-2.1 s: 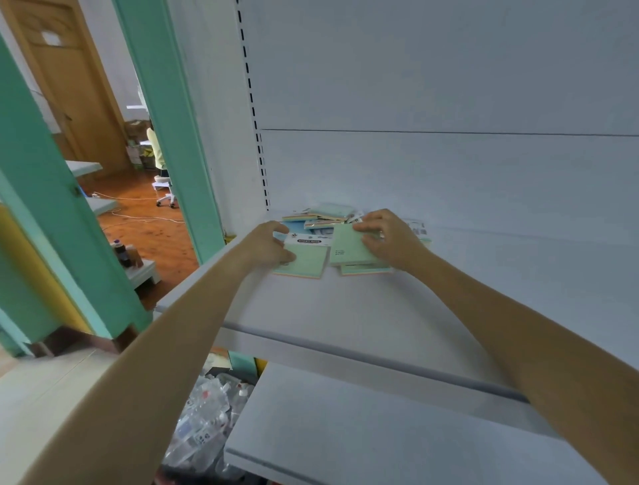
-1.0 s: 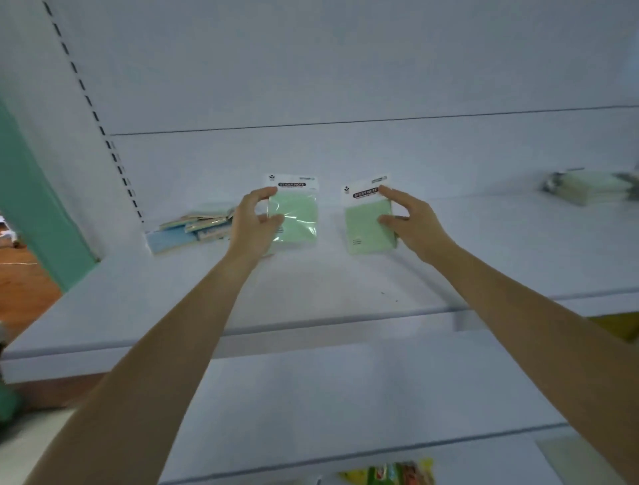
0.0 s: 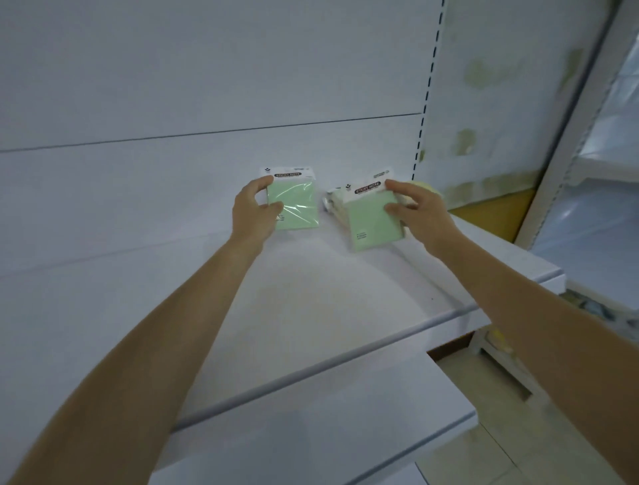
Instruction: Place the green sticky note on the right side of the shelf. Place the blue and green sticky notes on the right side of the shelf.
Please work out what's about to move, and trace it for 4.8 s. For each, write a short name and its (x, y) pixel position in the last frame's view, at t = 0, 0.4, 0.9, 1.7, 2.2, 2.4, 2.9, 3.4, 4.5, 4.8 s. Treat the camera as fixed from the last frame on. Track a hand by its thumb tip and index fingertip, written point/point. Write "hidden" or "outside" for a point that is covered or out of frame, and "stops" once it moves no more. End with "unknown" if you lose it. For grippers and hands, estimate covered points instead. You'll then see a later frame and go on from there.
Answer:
green sticky note pack: (293, 200) (303, 182) (346, 182) (365, 185) (354, 189) stops
green sticky note pack: (372, 213) (364, 181) (364, 192) hidden hidden hidden hidden hidden hidden hidden
left hand: (277, 205)/(268, 178) (289, 189)/(275, 167) (330, 185)/(314, 170) (363, 207)/(340, 188) (272, 229)/(257, 208) (141, 280)/(127, 256) outside outside outside outside
right hand: (387, 207)/(386, 184) (377, 176)/(376, 164) (372, 176)/(367, 163) (383, 244)/(373, 239) (329, 256)/(316, 248) (213, 302)/(200, 290) outside outside outside outside

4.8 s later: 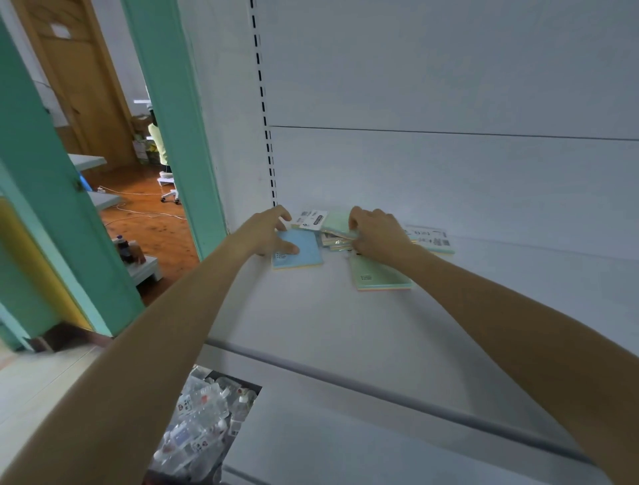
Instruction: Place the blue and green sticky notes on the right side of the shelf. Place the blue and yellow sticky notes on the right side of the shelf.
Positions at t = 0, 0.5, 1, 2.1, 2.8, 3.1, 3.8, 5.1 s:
blue sticky note pack: (298, 248) (283, 245) (310, 219) outside outside outside outside hidden
green sticky note pack: (337, 222) (343, 233) (406, 200) outside outside outside outside outside
left hand: (299, 249)/(290, 220) (277, 248)/(261, 224) (297, 227)/(297, 193) outside outside outside outside (335, 271)/(317, 250)
right hand: (358, 240)/(353, 226) (355, 242)/(356, 219) (442, 218)/(435, 200) outside outside outside outside (421, 252)/(408, 229)

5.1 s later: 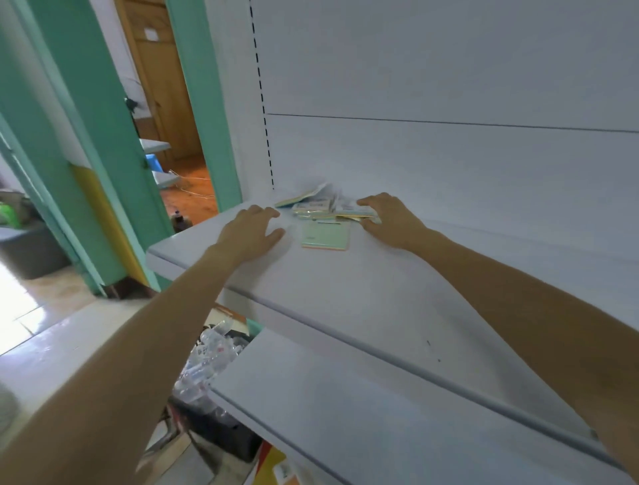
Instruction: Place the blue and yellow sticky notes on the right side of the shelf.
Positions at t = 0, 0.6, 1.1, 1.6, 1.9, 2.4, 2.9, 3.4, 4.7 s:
blue sticky note pack: (300, 197) (307, 191) (308, 193) (308, 189) (299, 164) (354, 180) (585, 259) outside outside
yellow sticky note pack: (353, 212) (350, 207) (365, 193) (371, 199) (367, 208) (423, 207) outside outside outside
left hand: (281, 228)/(275, 213) (293, 204)/(294, 187) (296, 209)/(300, 190) (290, 188)/(293, 185) (289, 164)/(288, 153) (342, 175)/(345, 163) (562, 248)/(569, 221) outside outside
right hand: (361, 222)/(358, 203) (355, 210)/(351, 193) (382, 193)/(381, 179) (387, 199)/(387, 186) (385, 200)/(378, 187) (447, 221)/(443, 192) outside outside outside

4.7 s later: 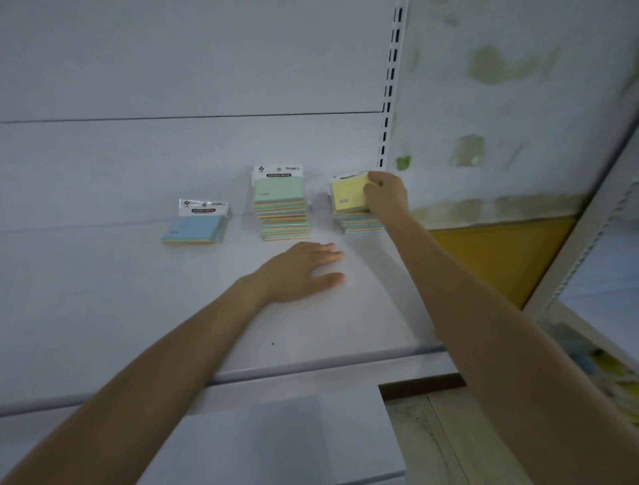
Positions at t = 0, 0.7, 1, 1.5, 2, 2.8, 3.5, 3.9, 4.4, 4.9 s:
blue sticky note pack: outside outside outside outside outside outside outside outside outside (6, 242)
yellow sticky note pack: outside outside outside outside outside outside outside outside outside (114, 253)
left hand: (341, 277)/(342, 250) (339, 277)/(337, 251) (334, 273)/(326, 248) (76, 287)/(84, 266) outside outside outside outside outside outside
right hand: (374, 188)/(373, 173) (339, 205)/(351, 192) (335, 209)/(348, 183) (81, 260)/(85, 240) outside outside outside outside outside (127, 274)/(127, 230)

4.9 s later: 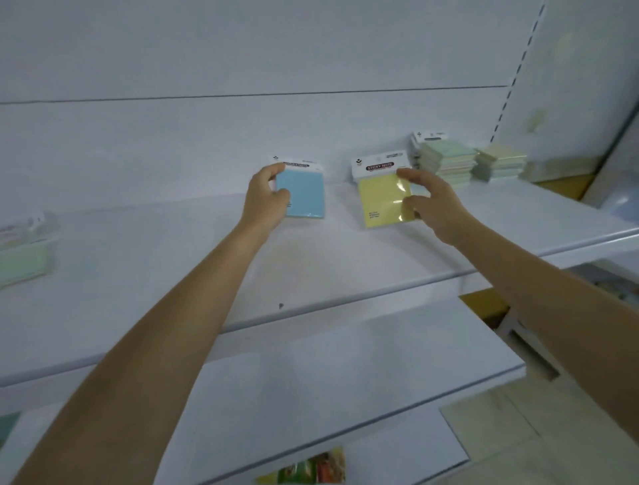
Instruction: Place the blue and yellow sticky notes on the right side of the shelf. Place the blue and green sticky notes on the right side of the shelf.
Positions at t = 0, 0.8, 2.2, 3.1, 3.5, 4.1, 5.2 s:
blue sticky note pack: (300, 189) (380, 174) (375, 176) stops
yellow sticky note pack: (384, 193) (465, 159) (502, 147) stops
blue sticky note pack: (20, 232) (20, 232) (20, 232) (20, 232) (20, 232) outside (4, 229)
green sticky note pack: (22, 263) (22, 263) (22, 263) (22, 263) (22, 263) (12, 267) (68, 247)
left hand: (277, 190)/(279, 163) (364, 176)/(357, 163) (521, 205)/(493, 197) (246, 275)/(229, 267) (40, 317)/(29, 308) outside outside
right hand: (410, 204)/(397, 174) (485, 171)/(479, 142) (518, 135)/(508, 127) (268, 227)/(248, 216) (123, 254)/(108, 249) (15, 269)/(24, 242) (76, 239)/(53, 226)

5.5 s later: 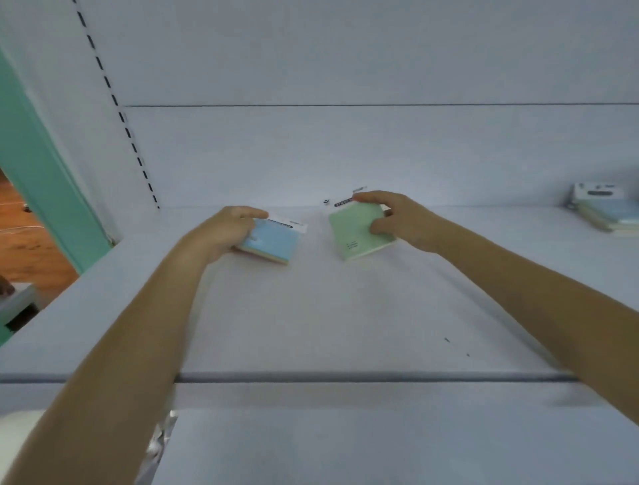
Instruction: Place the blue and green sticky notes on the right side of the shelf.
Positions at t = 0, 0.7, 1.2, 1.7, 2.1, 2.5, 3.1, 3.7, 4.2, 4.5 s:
blue sticky note pack: (272, 238) (545, 204) (611, 191) (602, 203) (600, 202) (612, 202) (603, 201) stops
green sticky note pack: (358, 227) outside outside outside outside outside outside stops
left hand: (253, 225)/(274, 213) (542, 204)/(544, 183) (612, 188)/(611, 171) (635, 199)/(615, 202) (631, 199)/(603, 195) outside/(608, 200) outside/(605, 200) (632, 223)/(607, 197) (632, 214)/(609, 196) (630, 223)/(608, 199)
right hand: (373, 228)/(352, 200) outside outside outside outside outside outside outside outside outside/(638, 202)

